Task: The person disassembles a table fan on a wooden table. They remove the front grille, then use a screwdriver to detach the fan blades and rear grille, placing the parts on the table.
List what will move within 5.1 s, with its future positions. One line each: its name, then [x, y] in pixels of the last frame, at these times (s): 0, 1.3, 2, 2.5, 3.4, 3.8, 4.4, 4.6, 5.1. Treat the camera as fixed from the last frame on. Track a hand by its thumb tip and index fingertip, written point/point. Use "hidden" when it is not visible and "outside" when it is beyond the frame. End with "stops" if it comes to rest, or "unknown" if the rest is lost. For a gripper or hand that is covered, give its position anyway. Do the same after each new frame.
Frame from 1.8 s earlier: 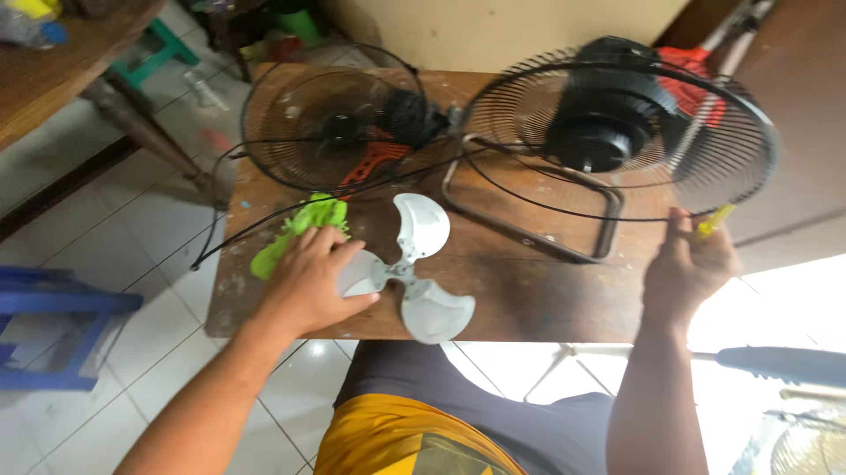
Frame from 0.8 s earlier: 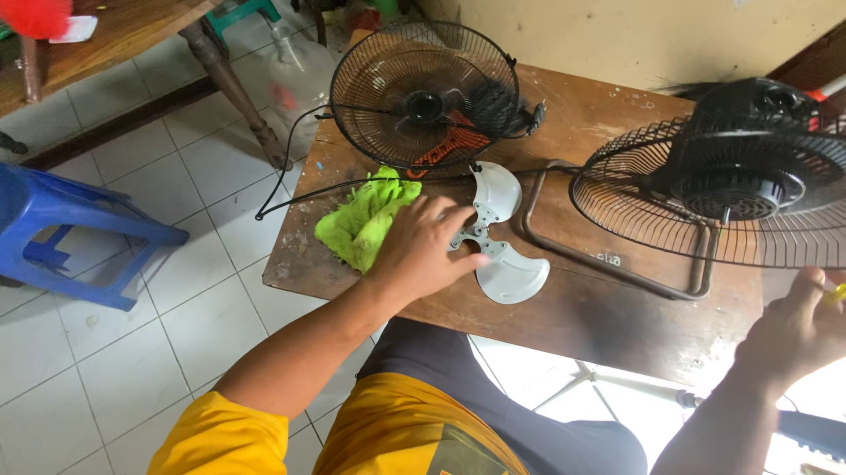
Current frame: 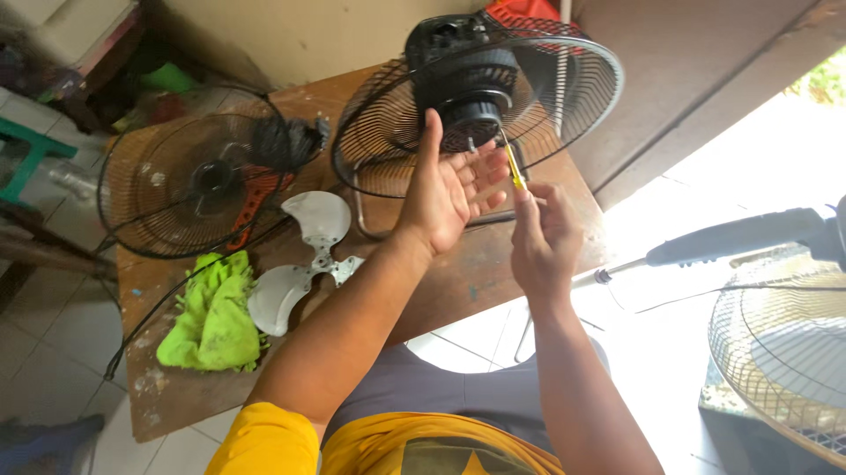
yellow screwdriver: [513, 164] [507, 145] [513, 155] [503, 141] [506, 142] [512, 155] [511, 148] stops
left hand: [424, 118]/[494, 143] [445, 106]/[486, 140] stops
right hand: [525, 191]/[518, 194] [521, 163]/[493, 173] [524, 158]/[497, 172] [509, 165]/[518, 156] [516, 155]/[508, 178] [528, 154]/[505, 181] [523, 153]/[507, 178] [515, 163]/[512, 174] [518, 160]/[515, 174]

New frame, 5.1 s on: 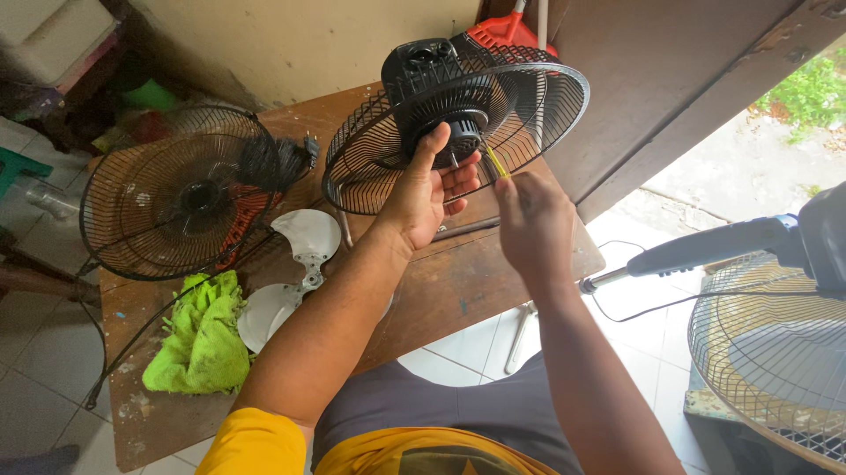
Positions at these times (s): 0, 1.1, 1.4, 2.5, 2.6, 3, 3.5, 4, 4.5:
yellow screwdriver: [497, 164] [501, 166] [496, 165] [510, 138] [515, 132] [512, 125] [526, 128] [536, 171] [455, 239]
left hand: [436, 131]/[472, 156] [439, 132]/[473, 156] [439, 133]/[472, 158] [433, 131]/[478, 158] [431, 132]/[478, 159] [430, 132]/[477, 163] [432, 131]/[472, 161] [434, 131]/[480, 161] [407, 177]/[454, 194]
right hand: [506, 180]/[503, 193] [507, 181]/[515, 188] [508, 178]/[507, 193] [506, 152]/[493, 164] [498, 140]/[489, 154] [491, 136]/[490, 146] [500, 130]/[493, 144] [504, 177]/[502, 184] [462, 251]/[467, 240]

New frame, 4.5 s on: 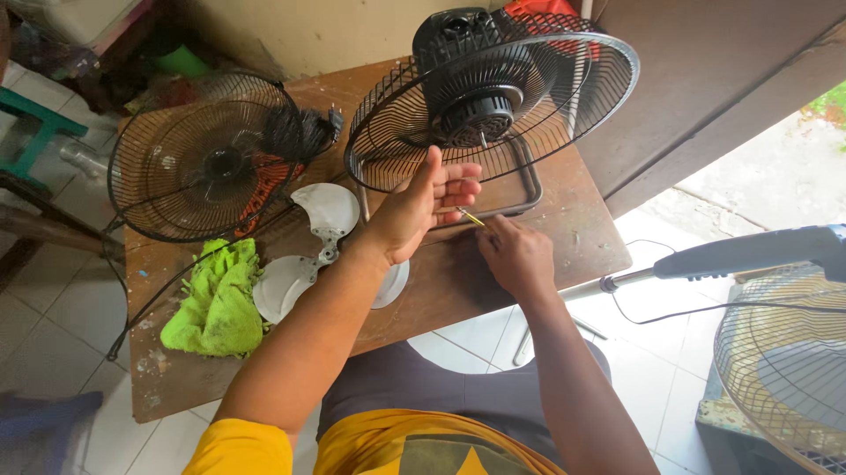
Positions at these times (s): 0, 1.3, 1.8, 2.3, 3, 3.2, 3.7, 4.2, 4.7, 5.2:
yellow screwdriver: [475, 220] [444, 187] [449, 180] [449, 184] [452, 172] [447, 174] [453, 168] stops
black rear fan grille: [489, 108] [477, 128] [496, 111] [495, 114] [496, 116] [493, 116] [494, 111] stops
left hand: [430, 151]/[477, 174] [373, 174]/[356, 111] [372, 157]/[384, 124] [369, 158]/[390, 125] [382, 144]/[400, 141] [384, 144]/[400, 143] [386, 146]/[400, 134] stops
right hand: [481, 233]/[487, 223] [459, 213]/[454, 239] [464, 197]/[450, 222] [464, 196]/[446, 218] [449, 190]/[451, 210] [444, 186]/[433, 202] [451, 187]/[450, 203] [453, 182]/[452, 199] [448, 183]/[434, 203] [448, 185]/[443, 206]

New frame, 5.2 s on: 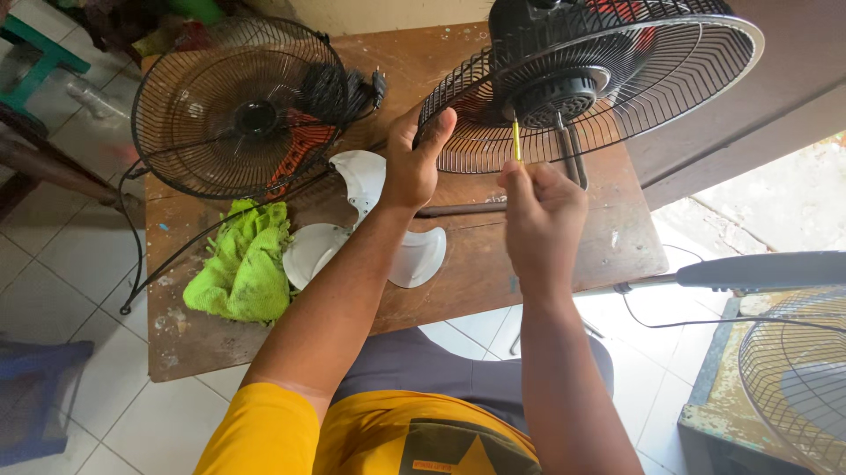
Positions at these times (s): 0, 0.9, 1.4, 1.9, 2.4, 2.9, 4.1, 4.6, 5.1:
yellow screwdriver: [517, 145] [520, 165] [515, 164] [511, 162] [518, 158] [515, 172] [501, 215] [497, 224] [481, 223]
black rear fan grille: [583, 90] [585, 85] [583, 83] [586, 83] [591, 87] [589, 88] [558, 152] [524, 172] [522, 180]
left hand: [451, 112]/[464, 107] [445, 108]/[460, 106] [445, 104]/[457, 114] [447, 111]/[462, 99] [447, 113]/[463, 101] [447, 112]/[463, 102] [401, 187]/[424, 183] [392, 225]/[403, 225] [395, 247]/[402, 221]
right hand: [512, 163]/[502, 184] [530, 159]/[509, 175] [521, 165]/[505, 172] [515, 166]/[501, 175] [517, 165]/[509, 172] [522, 162]/[507, 174] [498, 242]/[502, 245] [474, 214]/[494, 209] [452, 218]/[465, 221]

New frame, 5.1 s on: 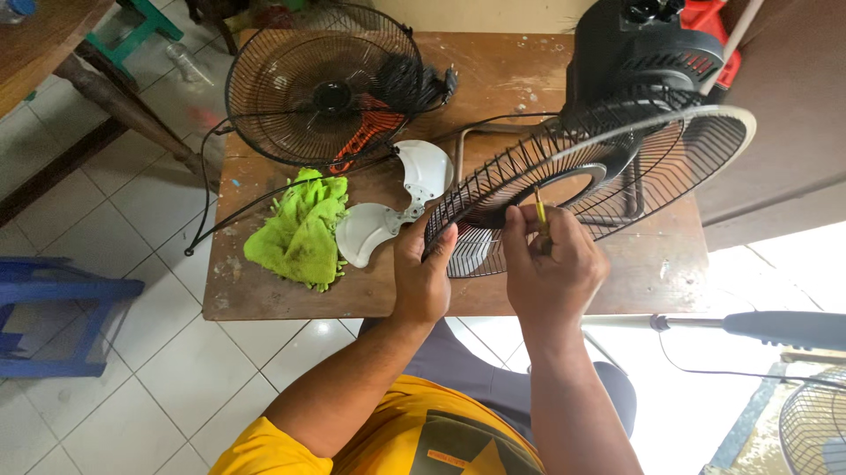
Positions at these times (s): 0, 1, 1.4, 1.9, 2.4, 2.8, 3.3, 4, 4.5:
yellow screwdriver: [541, 215] [625, 238] [582, 221] [579, 229] [580, 226] [580, 230] [594, 236] [326, 176] [364, 175]
black rear fan grille: [578, 187] [307, 63] [319, 65] [317, 82] [322, 81] [317, 94] [317, 94] [309, 86] [325, 85]
black power cord: [238, 211] [238, 211] [238, 211] [238, 211] [238, 211] [238, 211] [193, 222] [159, 197] [162, 123]
left hand: [451, 228]/[460, 205] [255, 102]/[278, 104] [268, 94]/[282, 90] [276, 114]/[261, 110] [292, 129]/[269, 136] [176, 147]/[167, 146] [208, 146]/[204, 141] [198, 108]/[201, 117] [167, 57]/[179, 64]
right hand: [513, 207]/[525, 211] [611, 243]/[616, 242] [582, 231]/[593, 230] [579, 237]/[591, 236] [581, 240]/[593, 233] [577, 243]/[589, 226] [578, 232]/[588, 226] [349, 157]/[338, 141] [364, 182]/[371, 154]

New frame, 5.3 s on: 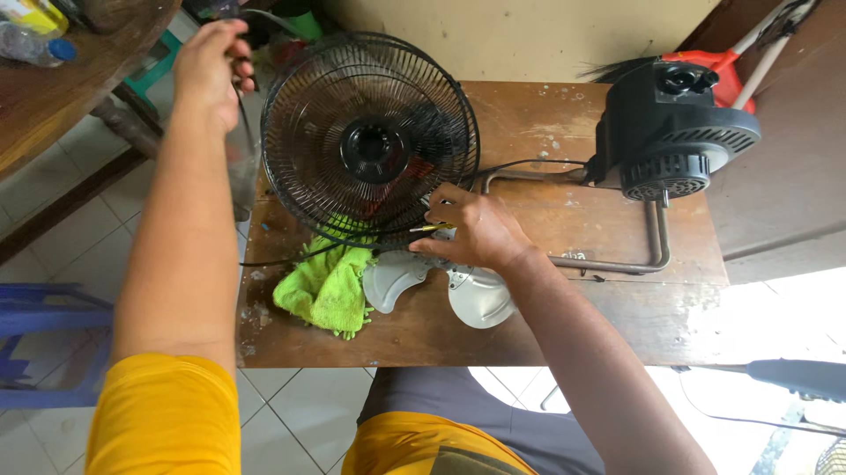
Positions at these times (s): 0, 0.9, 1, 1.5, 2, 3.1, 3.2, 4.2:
yellow screwdriver: [428, 228] [427, 217] [423, 215] [449, 212] [467, 279] [459, 126] [451, 124] [554, 218]
black rear fan grille: [370, 140] [373, 163] [373, 160] [379, 166] stops
white three-blade fan propeller: [443, 264] [443, 264] [443, 264] [443, 264] [443, 264] [443, 264] [443, 264] [456, 282]
black power cord: [243, 112] [425, 89] [431, 106] [499, 69] [488, 190] [368, 102] [350, 116] [537, 306]
left hand: [222, 24]/[236, 24] [388, 102]/[412, 95] [404, 123]/[428, 116] outside/[259, 56] outside/[158, 35] [75, 50]/outside [80, 68]/outside [417, 300]/[395, 261]
right hand: [416, 248]/[435, 222] [411, 238]/[431, 211] [406, 235]/[430, 210] [433, 215]/[452, 180] [420, 262]/[419, 228] [477, 145]/[472, 134] [477, 143]/[471, 141] [549, 218]/[550, 206]

